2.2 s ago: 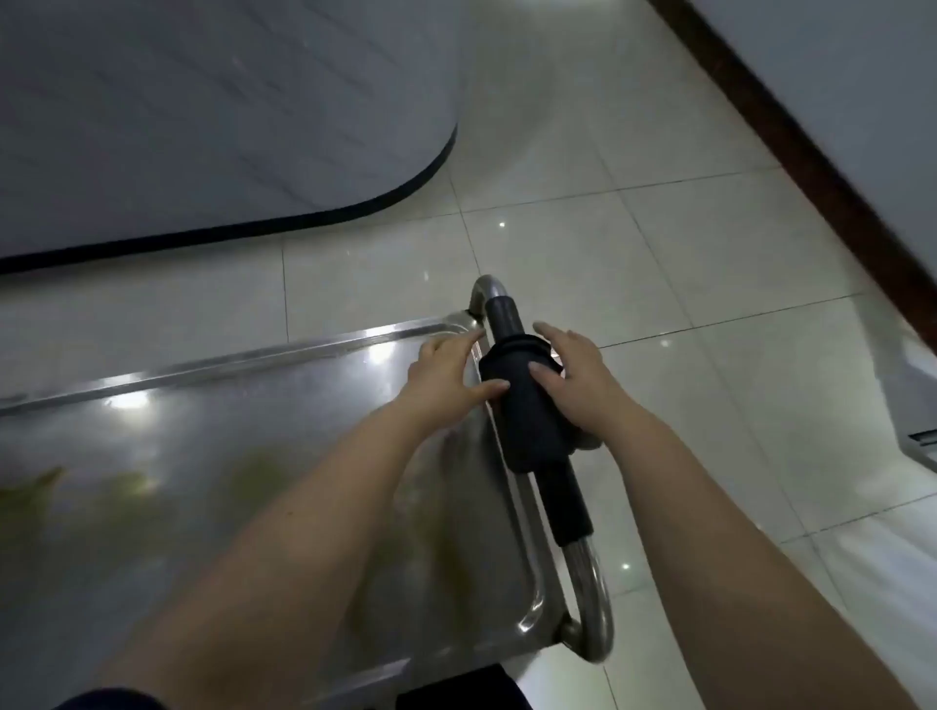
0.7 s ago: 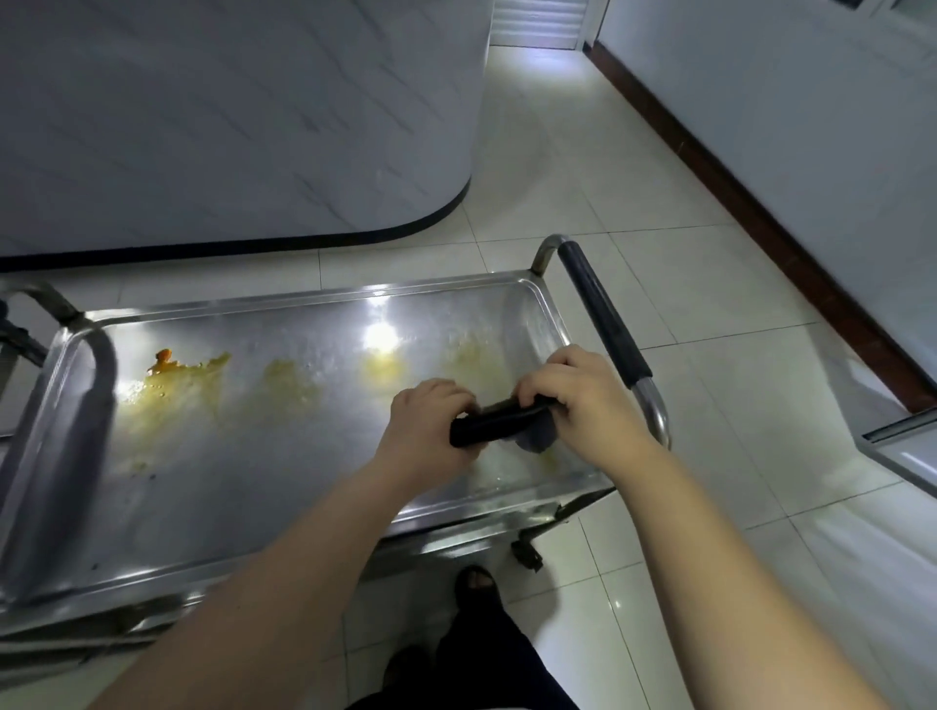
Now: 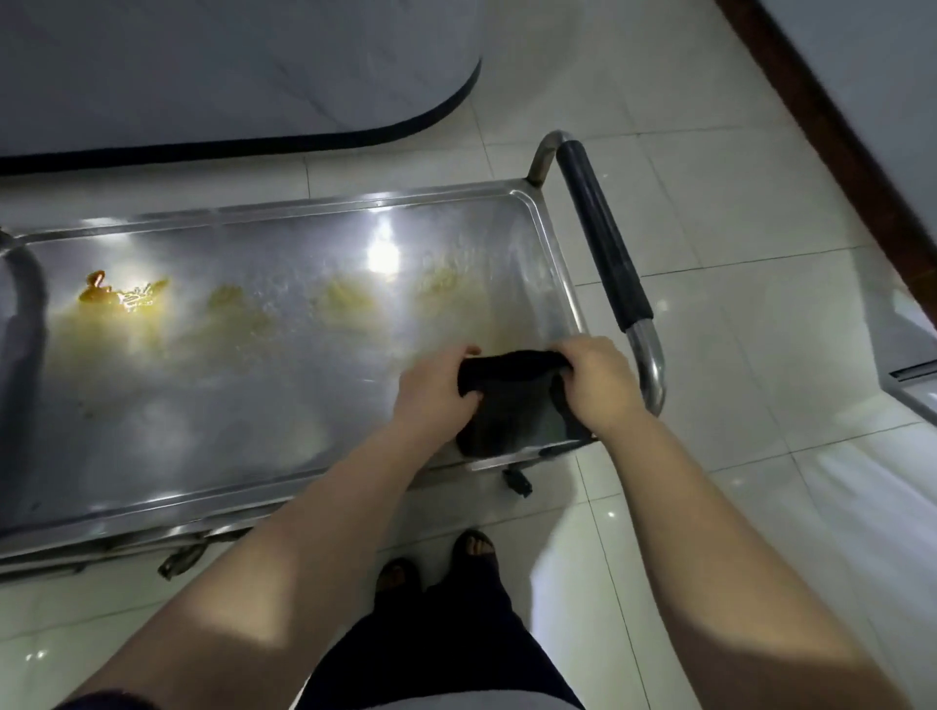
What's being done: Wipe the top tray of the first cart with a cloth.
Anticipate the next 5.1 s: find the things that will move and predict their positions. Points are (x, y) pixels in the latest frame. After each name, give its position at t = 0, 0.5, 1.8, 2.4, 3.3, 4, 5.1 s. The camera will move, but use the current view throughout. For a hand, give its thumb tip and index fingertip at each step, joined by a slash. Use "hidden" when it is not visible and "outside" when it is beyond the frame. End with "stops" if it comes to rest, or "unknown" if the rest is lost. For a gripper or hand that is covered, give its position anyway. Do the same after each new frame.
dark gray folded cloth: (517, 400) (518, 382) (504, 371) (502, 386) (425, 237) (423, 267) (410, 248)
left hand: (479, 395)/(480, 354) (404, 360)/(386, 325) (400, 347)/(389, 320) (346, 306)/(337, 277) (337, 267)/(332, 238) (341, 272)/(335, 241) (338, 273)/(326, 241)
right hand: (567, 371)/(548, 351) (487, 397)/(494, 351) (469, 387)/(473, 348) (467, 401)/(475, 363) (392, 250)/(399, 215) (384, 277)/(398, 237) (372, 250)/(388, 217)

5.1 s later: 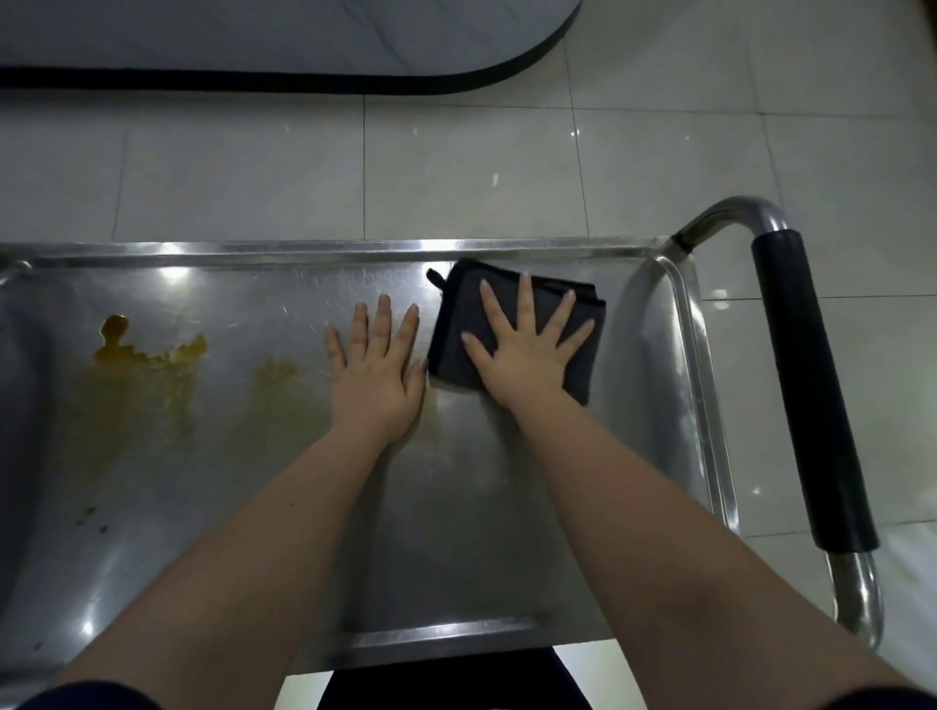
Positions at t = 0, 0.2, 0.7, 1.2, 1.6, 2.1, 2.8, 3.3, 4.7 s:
dark gray folded cloth: (515, 332) (501, 307) (624, 304) (622, 343) (530, 390) (647, 420) (636, 490) (483, 557) (449, 560)
left hand: (419, 357)/(406, 307) (418, 358)/(404, 308) (421, 355)/(409, 305) (415, 353)/(407, 306) (412, 350)/(406, 306) (412, 354)/(408, 307) (370, 391)/(367, 342) (339, 417)/(333, 367) (315, 396)/(308, 351)
right hand: (466, 332)/(491, 282) (452, 313)/(474, 263) (573, 303)/(600, 260) (582, 357)/(601, 303) (483, 416)/(493, 355) (610, 434)/(631, 380) (611, 507)/(630, 451) (439, 602)/(447, 527) (402, 601)/(405, 526)

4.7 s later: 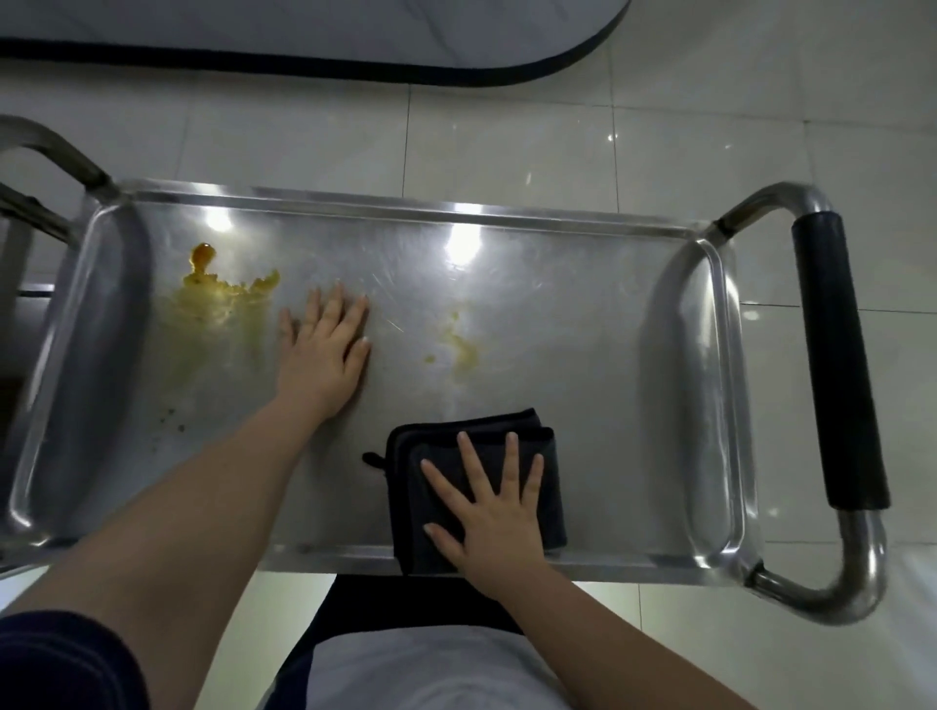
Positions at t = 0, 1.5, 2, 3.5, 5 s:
dark gray folded cloth: (474, 492) (458, 240) (419, 476) (367, 487) (382, 290)
left hand: (363, 337)/(359, 297) (332, 300)/(334, 258) (330, 303)/(331, 260) (236, 309)/(232, 265) (251, 302)/(248, 260)
right hand: (429, 524)/(436, 458) (409, 240)/(436, 198) (366, 498)/(382, 440) (317, 515)/(335, 458) (346, 302)/(365, 253)

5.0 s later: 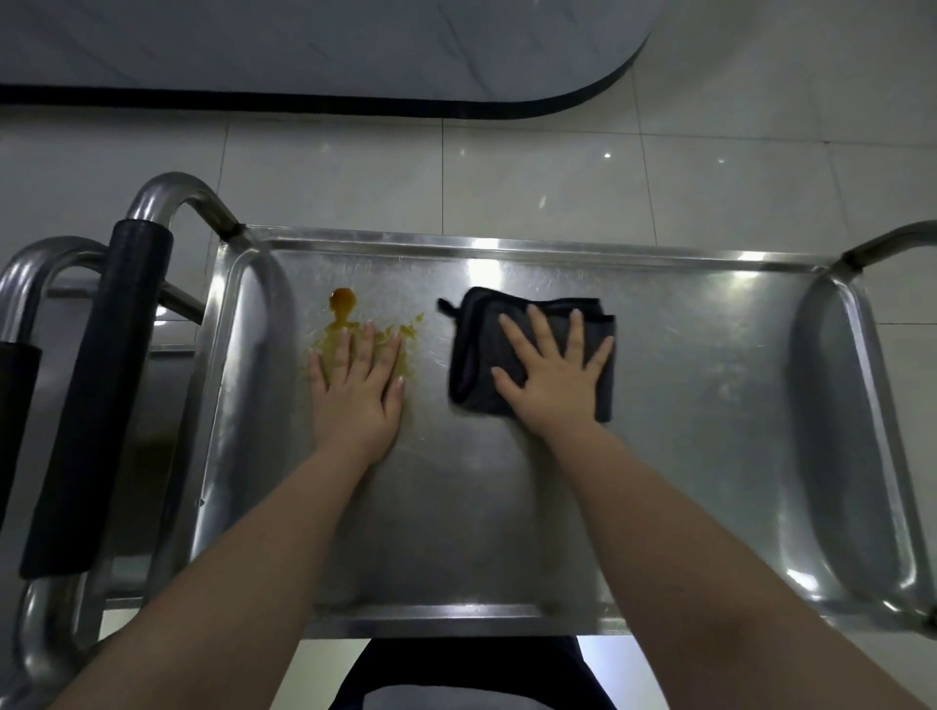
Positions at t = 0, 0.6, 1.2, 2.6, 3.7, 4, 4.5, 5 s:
dark gray folded cloth: (531, 356) (555, 421) (666, 431) (479, 515) (444, 539) (447, 538) (374, 530) (319, 339)
left hand: (398, 374)/(390, 330) (415, 377)/(408, 331) (402, 383)/(396, 338) (369, 380)/(363, 336) (390, 420)/(379, 367) (499, 528)/(478, 472) (429, 524)/(403, 471) (373, 340)/(354, 293)
right hand: (496, 370)/(508, 317) (507, 444)/(523, 382) (620, 434)/(648, 384) (439, 548)/(439, 480) (472, 526)/(480, 460) (517, 421)/(519, 371) (472, 376)/(474, 333) (473, 369)/(476, 327)

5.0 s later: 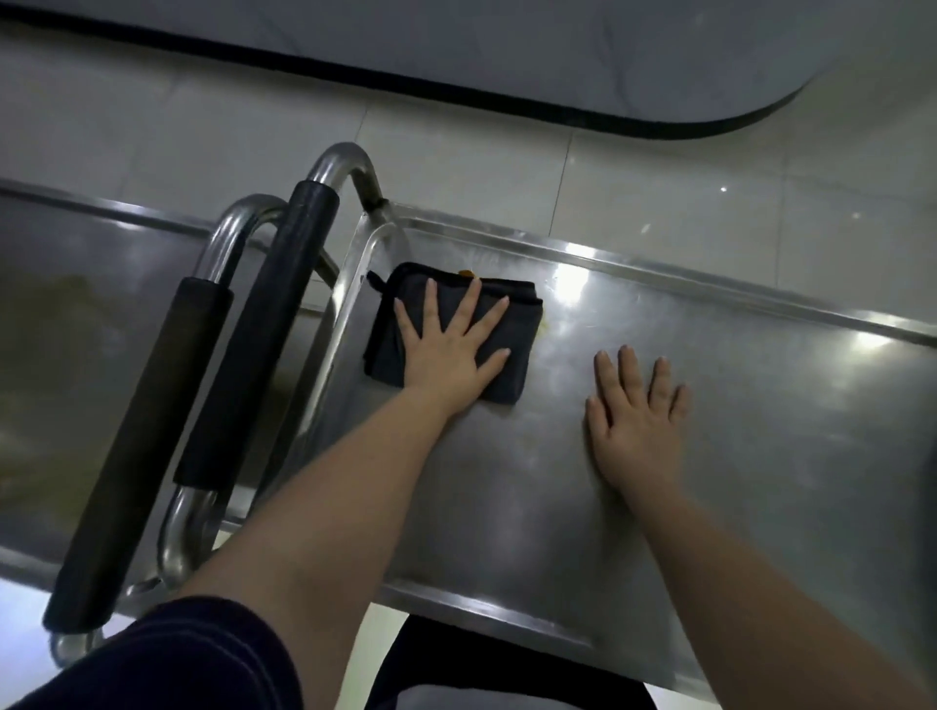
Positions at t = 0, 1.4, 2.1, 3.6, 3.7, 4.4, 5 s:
dark gray folded cloth: (454, 332) (497, 322) (446, 401) (381, 414) (382, 416) (349, 513) (346, 519)
left hand: (505, 345)/(496, 295) (557, 351)/(553, 300) (506, 434)/(499, 370) (446, 444)/(436, 382) (447, 446)/(437, 383) (415, 544)/(404, 474) (415, 552)/(401, 479)
right hand: (596, 397)/(606, 355) (599, 396)/(612, 353) (575, 341)/(588, 304) (556, 372)/(571, 331) (542, 433)/(555, 385) (541, 482)/(551, 431) (620, 464)/(631, 415)

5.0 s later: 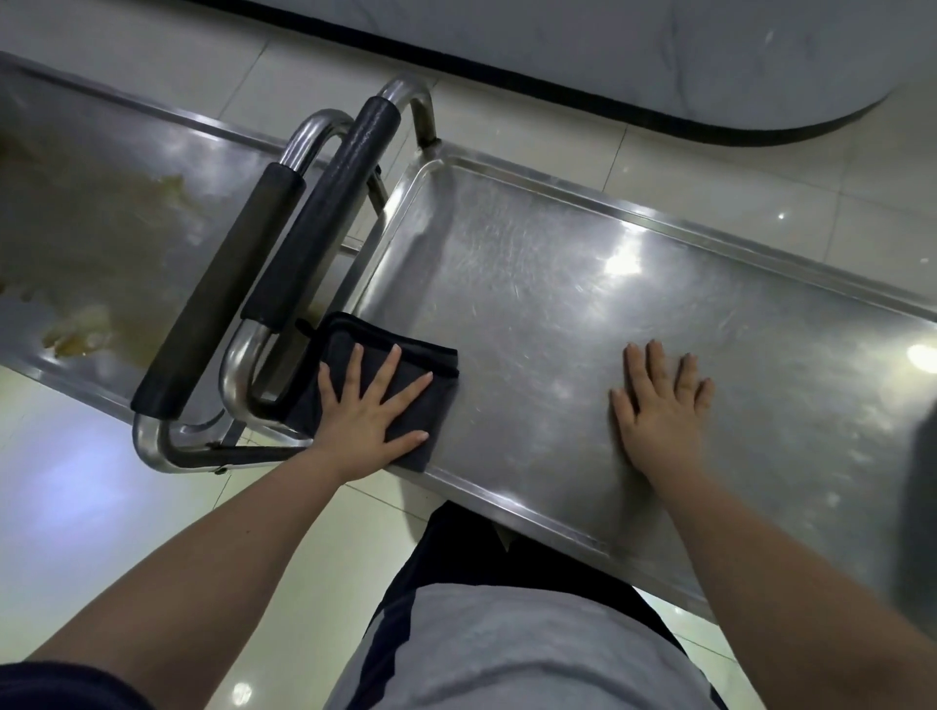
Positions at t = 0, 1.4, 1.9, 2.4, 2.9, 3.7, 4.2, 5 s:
dark gray folded cloth: (370, 391) (413, 388) (372, 370) (490, 302) (580, 247) (488, 190) (591, 246) (554, 265)
left hand: (424, 429)/(421, 370) (469, 425)/(462, 365) (424, 407)/(419, 348) (550, 334)/(541, 279) (637, 280)/(636, 226) (540, 219)/(535, 173) (646, 283)/(643, 230) (615, 302)/(609, 248)
right hand: (618, 390)/(636, 349) (610, 385)/(632, 340) (573, 387)/(585, 343) (581, 387)/(593, 345) (580, 384)/(600, 343) (582, 382)/(599, 341) (583, 384)/(601, 341) (588, 387)/(607, 351)

